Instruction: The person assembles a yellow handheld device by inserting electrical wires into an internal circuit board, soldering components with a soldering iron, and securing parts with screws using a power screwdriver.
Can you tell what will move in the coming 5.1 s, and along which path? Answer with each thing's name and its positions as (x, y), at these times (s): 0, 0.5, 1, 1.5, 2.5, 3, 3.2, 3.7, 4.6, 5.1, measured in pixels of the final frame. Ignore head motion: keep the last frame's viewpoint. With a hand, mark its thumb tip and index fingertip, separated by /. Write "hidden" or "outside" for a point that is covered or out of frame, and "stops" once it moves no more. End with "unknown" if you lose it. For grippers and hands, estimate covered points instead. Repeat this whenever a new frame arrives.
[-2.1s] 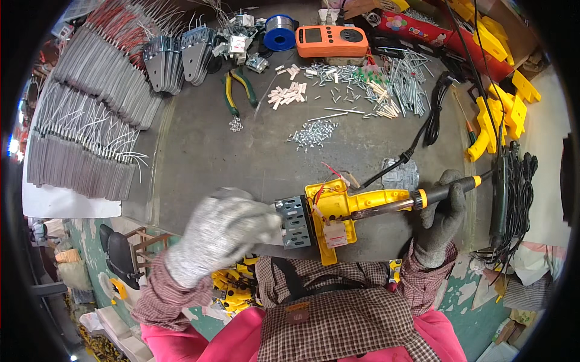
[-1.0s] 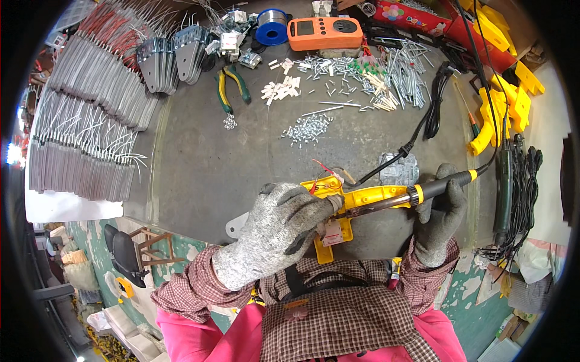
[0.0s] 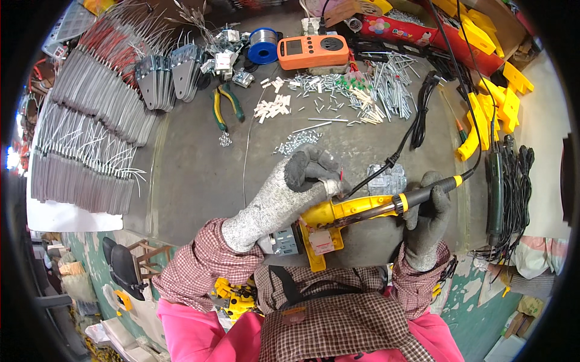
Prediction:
yellow handheld device with metal plate: (321, 226) (324, 225) (326, 226) (327, 226) (329, 231) (329, 231) (328, 231) (327, 231) (338, 230) (326, 229)
black and yellow soldering iron: (401, 203) (403, 203) (402, 203) (401, 203) (410, 204) (407, 204) (407, 204) (414, 204) (376, 44) (368, 41)
left hand: (333, 187)/(333, 175) (302, 229)/(325, 212) (303, 230)/(331, 206) (310, 231)/(337, 207) (314, 237)/(346, 207) (314, 238)/(347, 210) (314, 236)/(346, 207) (317, 236)/(347, 207) (322, 241)/(354, 204) (298, 233)/(340, 200)
right hand: (440, 186)/(420, 185) (441, 185)/(422, 183) (442, 185)/(421, 185) (439, 184)/(419, 184) (448, 187)/(432, 183) (445, 186)/(427, 181) (445, 186)/(428, 182) (450, 186)/(433, 182) (377, 56)/(376, 31) (337, 253)/(337, 231)

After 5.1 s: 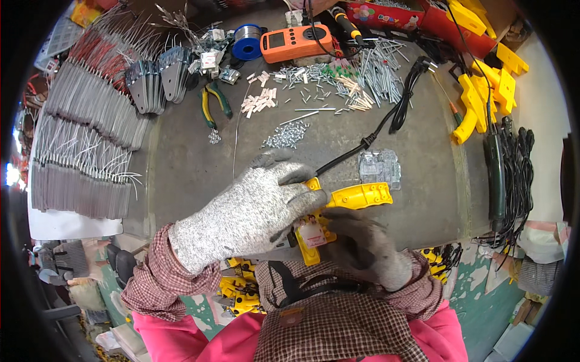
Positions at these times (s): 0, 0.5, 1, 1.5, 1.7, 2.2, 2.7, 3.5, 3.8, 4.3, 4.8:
yellow handheld device with metal plate: (315, 221) (316, 212) (320, 209) (319, 209) (329, 207) (323, 209) (315, 209) (314, 209) (312, 209) (317, 211) (312, 209)
left hand: (288, 227)/(328, 190) (291, 219)/(303, 200) (297, 225)/(310, 209) (294, 217)/(304, 202) (304, 227)/(312, 215) (296, 228)/(307, 219) (285, 232)/(300, 223) (285, 233)/(304, 224) (285, 232)/(299, 227) (304, 227)/(297, 214) (284, 228)/(292, 217)
right hand: (329, 246)/(328, 222) (321, 254)/(318, 217) (322, 252)/(316, 223) (320, 252)/(315, 221) (322, 254)/(315, 223) (320, 254)/(315, 226) (319, 252)/(316, 221) (317, 256)/(316, 228) (319, 253)/(314, 224) stops

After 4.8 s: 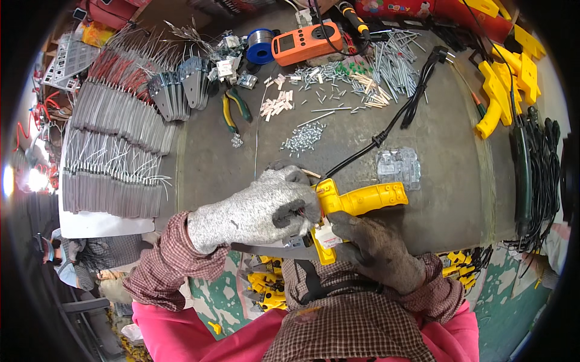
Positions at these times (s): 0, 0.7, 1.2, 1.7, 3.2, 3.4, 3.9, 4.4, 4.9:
yellow handheld device with metal plate: (330, 208) (331, 207) (326, 220) (335, 216) (333, 229) (333, 230) (320, 229) (328, 222) (326, 220)
dark green power screwdriver: (522, 174) (522, 174) (522, 174) (522, 174) (522, 174) (522, 174) (522, 174) (418, 83) (362, 104)
left hand: (300, 227)/(309, 217) (308, 236)/(317, 228) (311, 180)/(313, 169) (311, 205)/(303, 179) (328, 253)/(329, 213) (332, 260)/(326, 212) (299, 238)/(300, 211) (315, 209)/(321, 203) (316, 211)/(323, 209)
right hand: (342, 251)/(335, 223) (343, 247)/(338, 220) (345, 174)/(344, 153) (350, 190)/(352, 183) (368, 239)/(341, 220) (370, 242)/(331, 226) (523, 177)/(536, 157) (414, 77)/(414, 40) (354, 100)/(374, 56)

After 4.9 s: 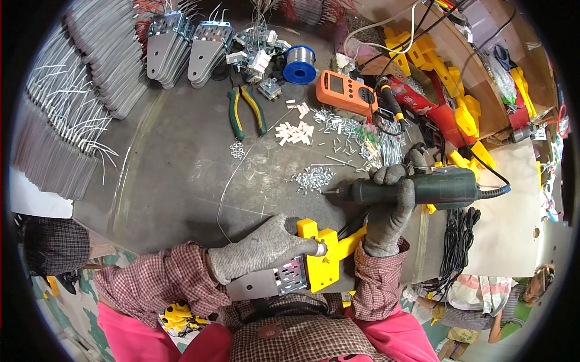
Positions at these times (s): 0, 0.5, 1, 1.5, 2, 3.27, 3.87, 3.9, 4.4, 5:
yellow handheld device with metal plate: (322, 259) (322, 260) (331, 257) (329, 257) (327, 256) (333, 255) (332, 226) (337, 224) (326, 251) (332, 254)
dark green power screwdriver: (415, 190) (422, 199) (426, 196) (424, 191) (422, 193) (444, 243) (428, 205) (427, 203) (414, 178) (419, 181)
left hand: (321, 251)/(312, 247) (323, 252)/(313, 248) (326, 246)/(320, 220) (332, 247)/(316, 207) (326, 247)/(313, 206) (335, 245)/(321, 236) (335, 220)/(332, 209) (334, 216)/(331, 205) (329, 240)/(319, 228) (332, 243)/(322, 232)
right hand: (406, 182)/(414, 151) (419, 193)/(425, 162) (415, 188)/(420, 160) (412, 181)/(418, 158) (407, 182)/(416, 160) (433, 261)/(430, 219) unknown

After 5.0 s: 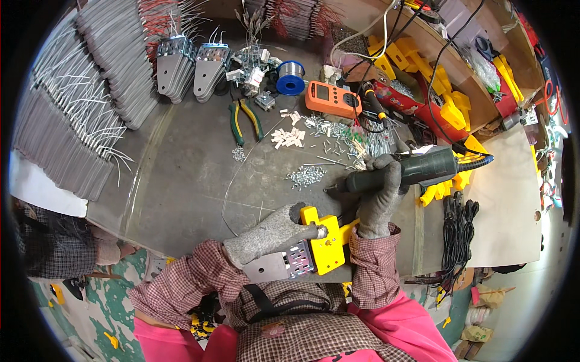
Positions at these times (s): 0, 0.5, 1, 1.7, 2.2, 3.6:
yellow handheld device with metal plate: (326, 244) (324, 244) (324, 243) (324, 241) (325, 241) (326, 212)
dark green power screwdriver: (402, 171) (408, 176) (415, 197) (428, 246) (419, 253) (417, 203)
left hand: (325, 232)/(317, 225) (320, 226)/(312, 221) (322, 226)/(316, 203) (322, 221)/(317, 214) (323, 222)/(316, 218) (310, 220)/(317, 230)
right hand: (388, 162)/(386, 147) (404, 168)/(405, 149) (404, 191)/(412, 163) (440, 255)/(439, 204) (419, 259)/(424, 205) (408, 219)/(426, 200)

